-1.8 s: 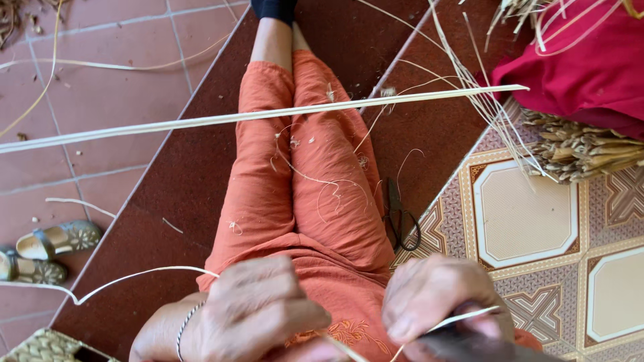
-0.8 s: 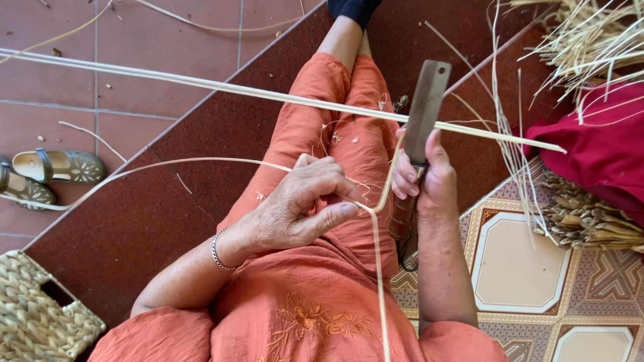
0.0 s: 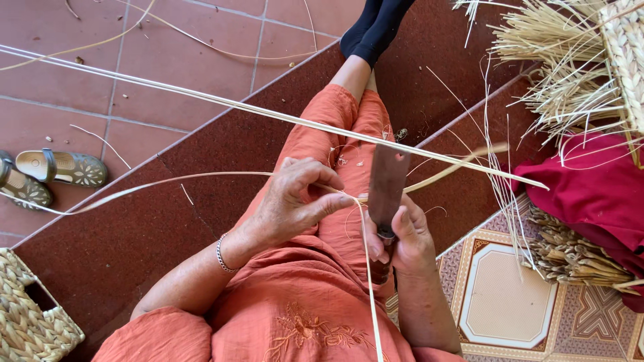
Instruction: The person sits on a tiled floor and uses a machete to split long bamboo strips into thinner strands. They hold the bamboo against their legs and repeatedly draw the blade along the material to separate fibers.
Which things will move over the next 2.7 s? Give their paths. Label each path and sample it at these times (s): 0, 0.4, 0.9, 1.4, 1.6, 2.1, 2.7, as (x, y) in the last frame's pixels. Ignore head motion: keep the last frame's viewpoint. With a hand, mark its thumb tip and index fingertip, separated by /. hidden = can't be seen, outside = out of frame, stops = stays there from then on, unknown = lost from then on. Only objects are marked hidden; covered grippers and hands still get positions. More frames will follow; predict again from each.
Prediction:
machete with a wooden handle: (384, 209) (395, 179) (399, 156) (411, 150) (386, 164) (362, 158) (368, 151)
long flexible bamboo strip with a forked end: (357, 200) (354, 178) (341, 161) (333, 152) (336, 151) (338, 149) (326, 139)
left hand: (347, 202)/(338, 191) (342, 179)/(338, 174) (333, 163)/(335, 162) (330, 152)/(333, 153) (332, 151)/(334, 149) (341, 143)/(343, 147) (349, 138)/(351, 139)
right hand: (408, 211)/(369, 199) (417, 162)/(378, 161) (416, 126)/(389, 137) (432, 122)/(393, 118) (405, 146)/(368, 147) (376, 139)/(352, 148) (373, 103)/(348, 117)

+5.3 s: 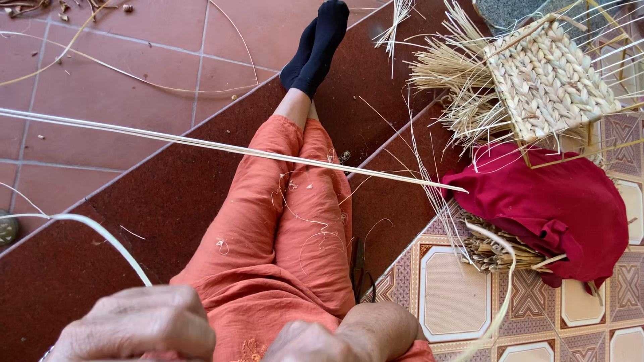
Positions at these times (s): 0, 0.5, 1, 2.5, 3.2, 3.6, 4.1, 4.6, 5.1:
machete with a wooden handle: hidden (351, 278) (353, 204) (330, 193) (331, 168) (345, 168) (327, 185) (323, 224) (318, 291)
long flexible bamboo strip with a forked end: (151, 287) (311, 296) (316, 238) (306, 201) (288, 182) (274, 162) (305, 172) (323, 345) (270, 339)
left hand: (237, 322)/(232, 297) (266, 276)/(268, 258) (316, 246)/(311, 238) (301, 204)/(299, 198) (289, 185)/(292, 183) (275, 165)/(280, 163) (300, 177)/(299, 168) (231, 351)/(238, 346) (226, 303)/(220, 291)

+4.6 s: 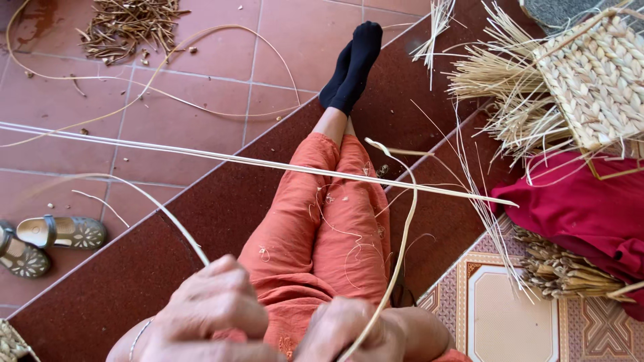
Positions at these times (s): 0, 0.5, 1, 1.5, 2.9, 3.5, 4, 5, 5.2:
machete with a wooden handle: (353, 236) (343, 299) (353, 213) (360, 185) (326, 200) (324, 190) (332, 188) hidden hidden
long flexible bamboo strip with a forked end: (347, 352) (297, 340) (318, 275) (301, 236) (300, 207) (289, 199) (277, 163) outside outside
left hand: (261, 345)/(268, 342) (258, 302)/(253, 291) (289, 275)/(283, 265) (287, 247)/(285, 240) (294, 209)/(292, 207) (296, 199)/(298, 198) (281, 159)/(280, 157) outside outside
right hand: (360, 344)/(314, 338) (371, 298)/(320, 307) (382, 202)/(334, 206) (381, 168)/(344, 174) (338, 176)/(308, 186) (327, 155)/(320, 186) (348, 163)/(307, 162) unknown

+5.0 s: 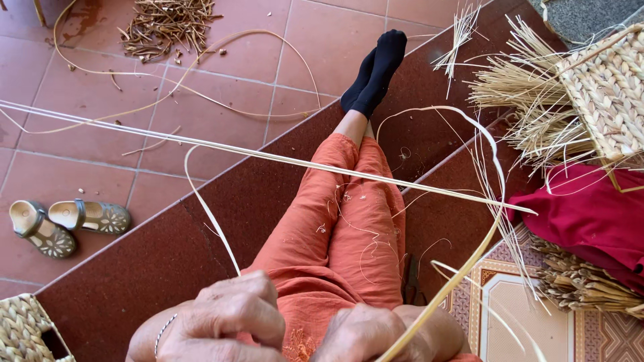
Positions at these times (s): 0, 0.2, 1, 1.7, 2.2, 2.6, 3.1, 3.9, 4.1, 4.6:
machete with a wooden handle: hidden hidden (351, 248) (333, 213) (351, 186) (345, 181) (349, 228) (325, 221) (320, 222) (327, 203)
long flexible bamboo strip with a forked end: (382, 357) (385, 348) (329, 290) (312, 259) (303, 238) (301, 224) (283, 219) (295, 224) (298, 225) (298, 217)
left hand: outside/(278, 359) (258, 351)/(275, 345) (296, 298)/(301, 283) (287, 276)/(290, 269) (284, 255)/(285, 249) (284, 239)/(286, 233) (276, 222)/(278, 220) (284, 232)/(282, 228) (289, 233)/(287, 229) (294, 224)/(293, 223)

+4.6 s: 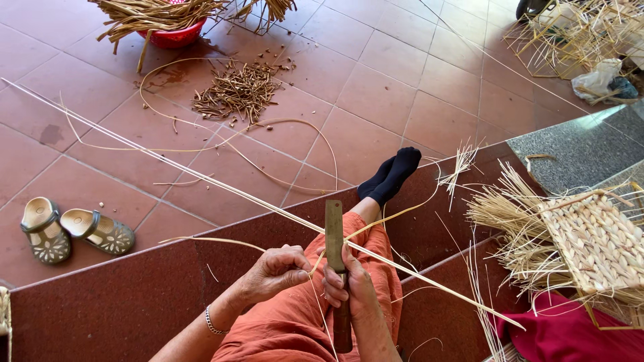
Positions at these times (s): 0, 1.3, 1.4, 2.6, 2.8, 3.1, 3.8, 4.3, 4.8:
machete with a wooden handle: (337, 268) (347, 265) (348, 265) (330, 263) (331, 264) (337, 264) (323, 260) (317, 265) (351, 322)
long flexible bamboo strip with a forked end: (310, 274) (290, 264) (287, 259) (314, 252) (303, 249) (296, 249) (304, 250) (297, 272) (321, 337)
left hand: (309, 277)/(306, 277) (298, 259)/(300, 259) (296, 254)/(297, 256) (306, 253)/(304, 248) (302, 241)/(300, 243) (276, 227)/(283, 237) (294, 243)/(295, 247) (286, 243)/(286, 248) (326, 292)/(326, 300)
right hand: (348, 245)/(319, 252) (353, 229)/(342, 246) (357, 228)/(342, 244) (349, 251)/(321, 253) (350, 251)/(318, 252) (356, 248)/(328, 260) (335, 245)/(313, 254) (331, 249)/(301, 240) (368, 314)/(335, 299)

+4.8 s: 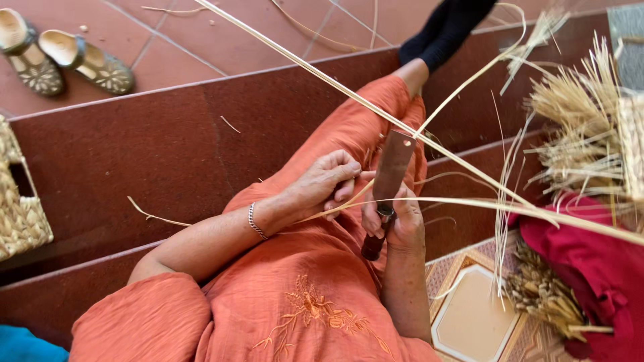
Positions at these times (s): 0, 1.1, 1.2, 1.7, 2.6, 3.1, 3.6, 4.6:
machete with a wooden handle: (385, 196) (413, 211) (427, 212) (414, 243) (412, 224) (412, 224) (412, 224) hidden
long flexible bamboo strip with a forked end: (347, 205) (360, 196) (359, 186) (369, 154) (390, 179) (392, 213) (332, 222) (410, 268)
left hand: (357, 162)/(354, 171) (355, 201)/(358, 199) (353, 188)/(357, 186) (359, 161)/(365, 151) (374, 182)/(389, 174) (376, 211)/(392, 208) (329, 307)/(352, 311) (409, 275)/(410, 267)
right hand: (408, 191)/(368, 171) (437, 209)/(406, 202) (448, 211)/(418, 199) (406, 229)/(446, 224) (411, 219)/(430, 210) (441, 215)/(424, 210) (496, 347)/(466, 347) (472, 183)/(453, 194)

